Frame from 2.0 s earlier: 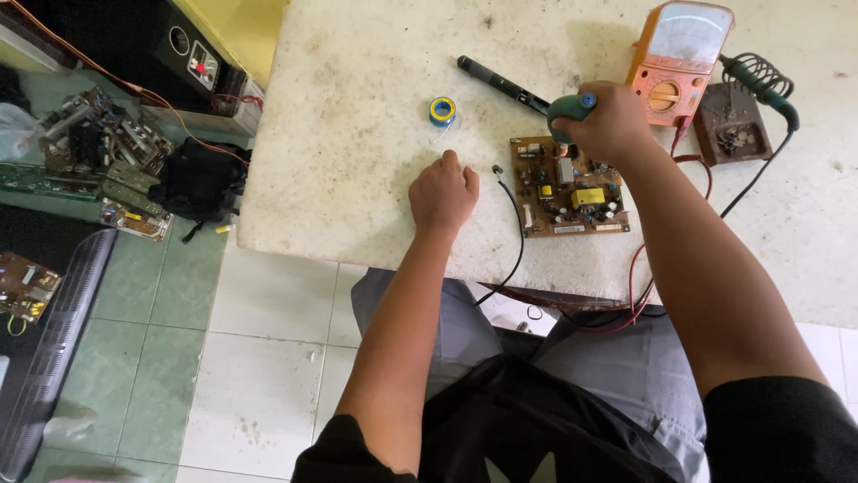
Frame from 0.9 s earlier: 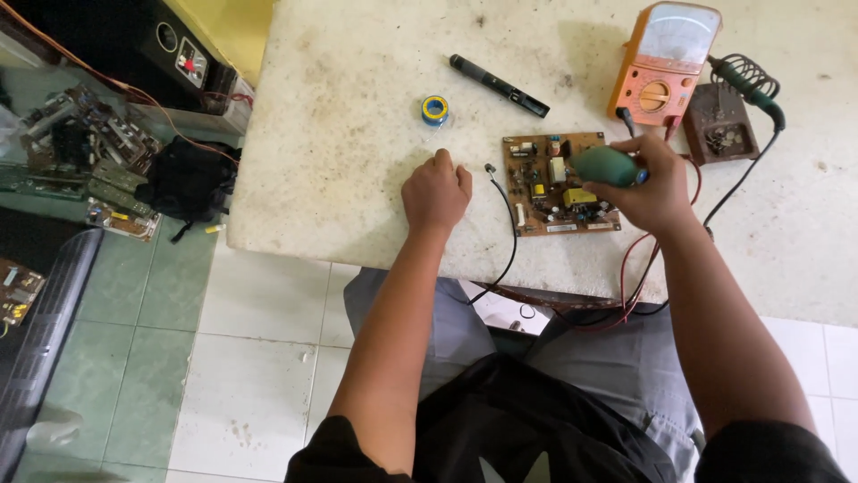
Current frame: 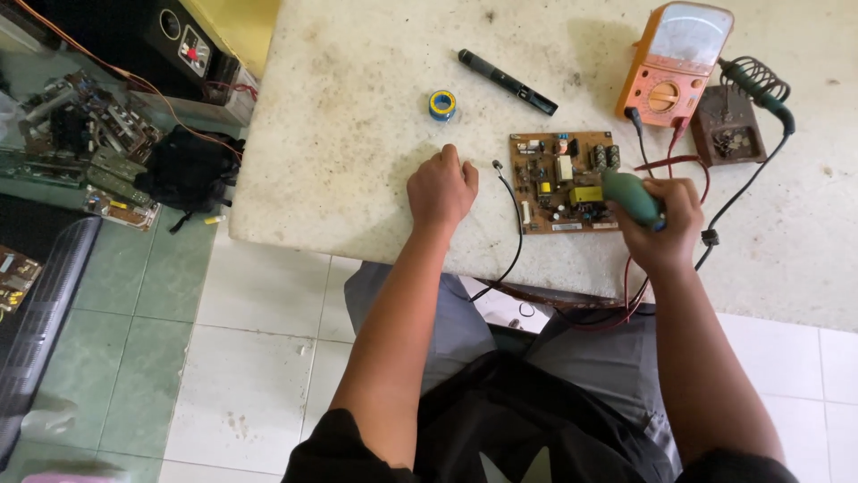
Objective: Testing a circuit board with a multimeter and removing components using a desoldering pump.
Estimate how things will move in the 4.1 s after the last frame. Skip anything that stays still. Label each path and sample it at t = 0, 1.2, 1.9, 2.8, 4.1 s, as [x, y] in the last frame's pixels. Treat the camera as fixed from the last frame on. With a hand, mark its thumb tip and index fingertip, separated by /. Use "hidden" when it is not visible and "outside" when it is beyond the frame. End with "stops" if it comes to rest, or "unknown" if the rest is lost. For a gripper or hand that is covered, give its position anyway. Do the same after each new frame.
green rubber air blower bulb: [630, 196] [632, 182] [648, 174] [640, 165] [573, 165]
right hand: [616, 201]/[648, 191] [623, 185]/[644, 185] [634, 181]/[661, 180] [631, 174]/[667, 175] [568, 183]/[586, 161]

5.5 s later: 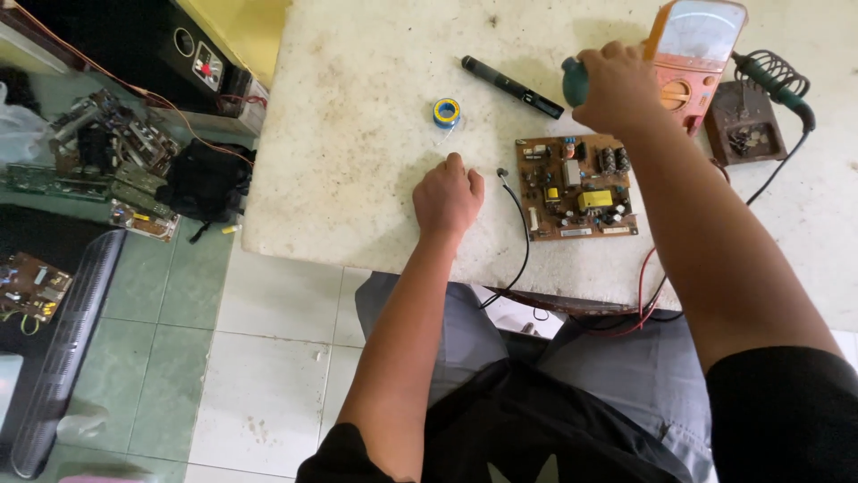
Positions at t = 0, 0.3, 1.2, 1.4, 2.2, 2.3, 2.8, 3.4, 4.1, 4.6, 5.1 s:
red multimeter probe: [689, 167] [689, 167] [689, 167] [689, 167] [689, 167] [689, 167] [689, 167] [689, 167] [689, 167] [690, 166] [678, 233]
left hand: [470, 171]/[458, 176] [471, 171]/[459, 177] [472, 171]/[460, 177] [472, 171]/[460, 178] [472, 170]/[461, 178] [473, 170]/[461, 179] [458, 164]/[451, 162] [594, 240]/[632, 229] [491, 199]/[485, 160] [514, 184]/[507, 167] [516, 185]/[506, 170]
right hand: [577, 116]/[579, 56] [584, 109]/[597, 75] [634, 218]/[634, 193] [633, 218]/[634, 204] [798, 239]/[833, 203] outside/[857, 223] outside/[840, 240] [611, 367]/[629, 272] [678, 185]/[701, 170] [680, 171]/[675, 164] [662, 235]/[672, 242]

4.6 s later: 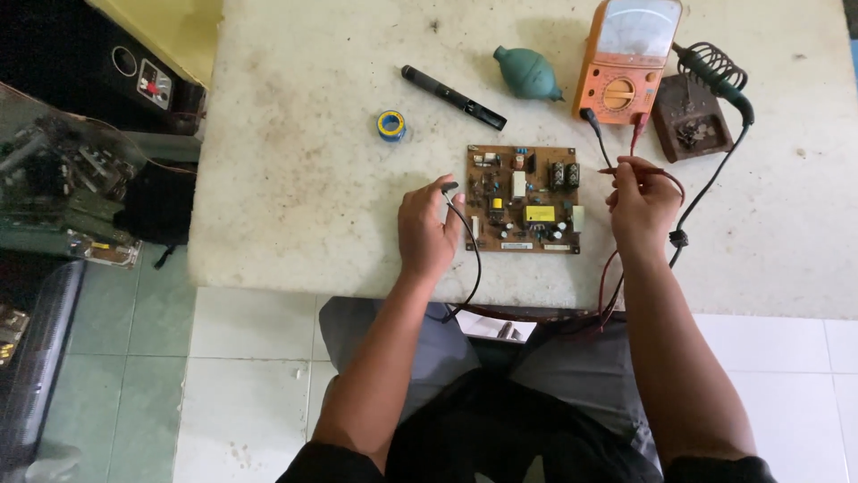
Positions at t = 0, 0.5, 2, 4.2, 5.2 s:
red multimeter probe: [630, 170] [621, 240] [627, 258] stops
left hand: [461, 195]/[454, 178] [465, 196]/[454, 181] [619, 386]/[632, 364] unknown
right hand: [629, 170]/[623, 164] [615, 237]/[625, 243] [617, 250]/[626, 257] stops

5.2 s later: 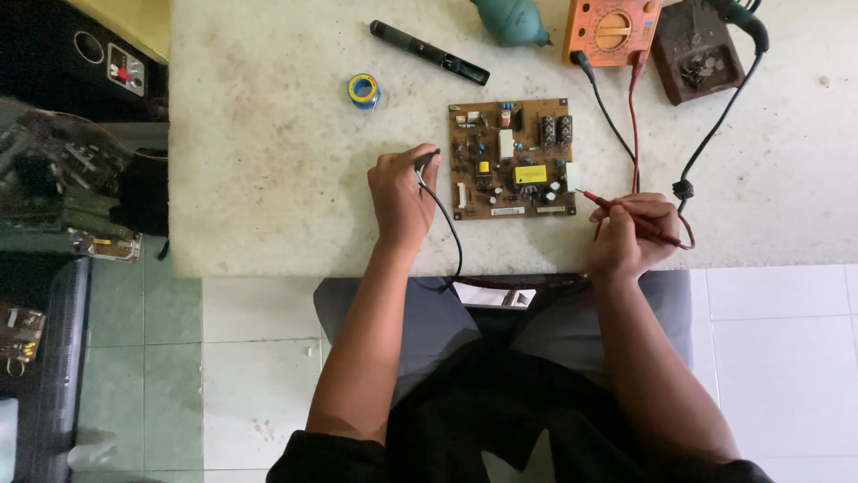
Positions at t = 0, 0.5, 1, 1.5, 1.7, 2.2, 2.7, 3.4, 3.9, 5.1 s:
red multimeter probe: [622, 215] [568, 219] [561, 227] [558, 230] [557, 228] [558, 228] [555, 225] [521, 216] [519, 212] [516, 209]
black multimeter probe: [426, 158] [443, 164] [464, 172] [471, 179] stops
left hand: [436, 157]/[434, 150] [469, 166]/[464, 160] [489, 177]/[480, 167] [491, 181]/[488, 169] stops
right hand: [615, 207]/[624, 215] [555, 212]/[566, 220] [547, 217]/[554, 224] [543, 218]/[550, 225] [543, 217]/[549, 224] [544, 219]/[550, 225] [540, 218]/[547, 220] [519, 223]/[513, 225] [515, 216]/[512, 219] [512, 215]/[511, 219]

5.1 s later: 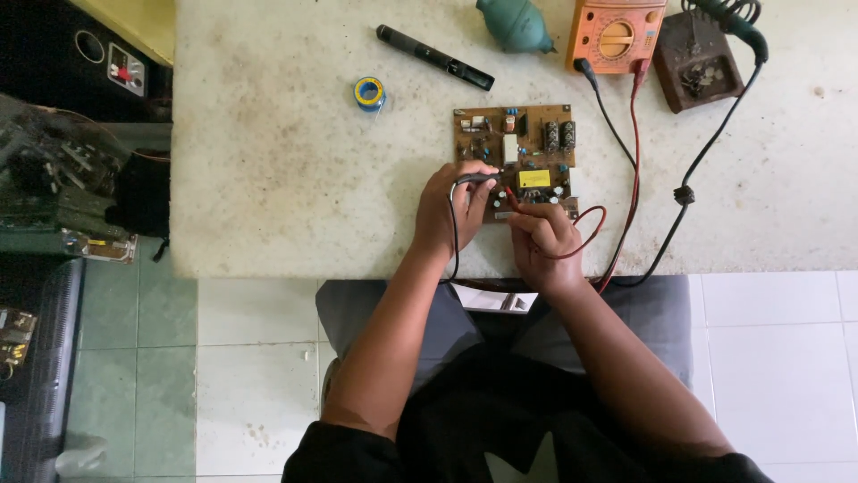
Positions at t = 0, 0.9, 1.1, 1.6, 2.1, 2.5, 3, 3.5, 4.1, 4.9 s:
red multimeter probe: [520, 212] [521, 211] [521, 212] [521, 212] [522, 212] [521, 212] [520, 209] [519, 208] [518, 208] [606, 135]
right hand: [515, 218]/[515, 222] [516, 217]/[513, 221] [517, 216]/[514, 220] [518, 217]/[516, 221] [517, 217]/[516, 220] [517, 217]/[513, 221] [518, 216]/[512, 220] [519, 216]/[511, 219] [517, 216]/[512, 219] [619, 127]/[639, 118]

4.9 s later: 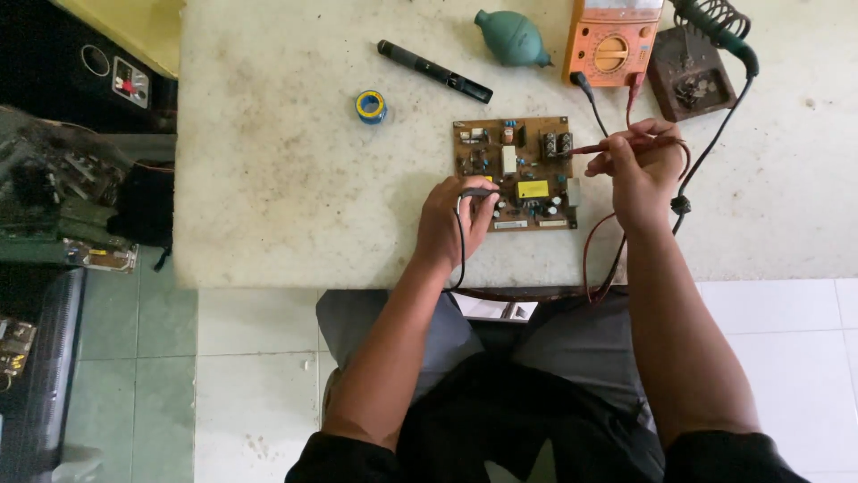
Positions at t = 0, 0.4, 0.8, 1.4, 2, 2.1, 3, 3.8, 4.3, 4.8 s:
red multimeter probe: [603, 148] [605, 162] [596, 154] [591, 157] [591, 156] [590, 157] [591, 156] [616, 138] stops
black multimeter probe: [477, 192] [477, 194] [478, 197] [478, 192] [478, 193] [477, 194] [480, 196] [431, 163] stops
left hand: [499, 197]/[495, 188] [500, 198]/[496, 189] [500, 198]/[495, 190] [499, 197]/[494, 189] [500, 198]/[494, 187] [499, 197]/[493, 187] [499, 197]/[496, 187] [446, 170]/[439, 164] [392, 187]/[387, 153] [345, 221]/[396, 167]
right hand: [616, 140]/[635, 132] [618, 142]/[632, 133] [593, 131]/[606, 123] [592, 136]/[600, 133] [588, 138]/[601, 136] [588, 137]/[602, 135] [588, 137]/[601, 137] [613, 131]/[626, 136] [590, 188]/[627, 165] [559, 258]/[614, 204]

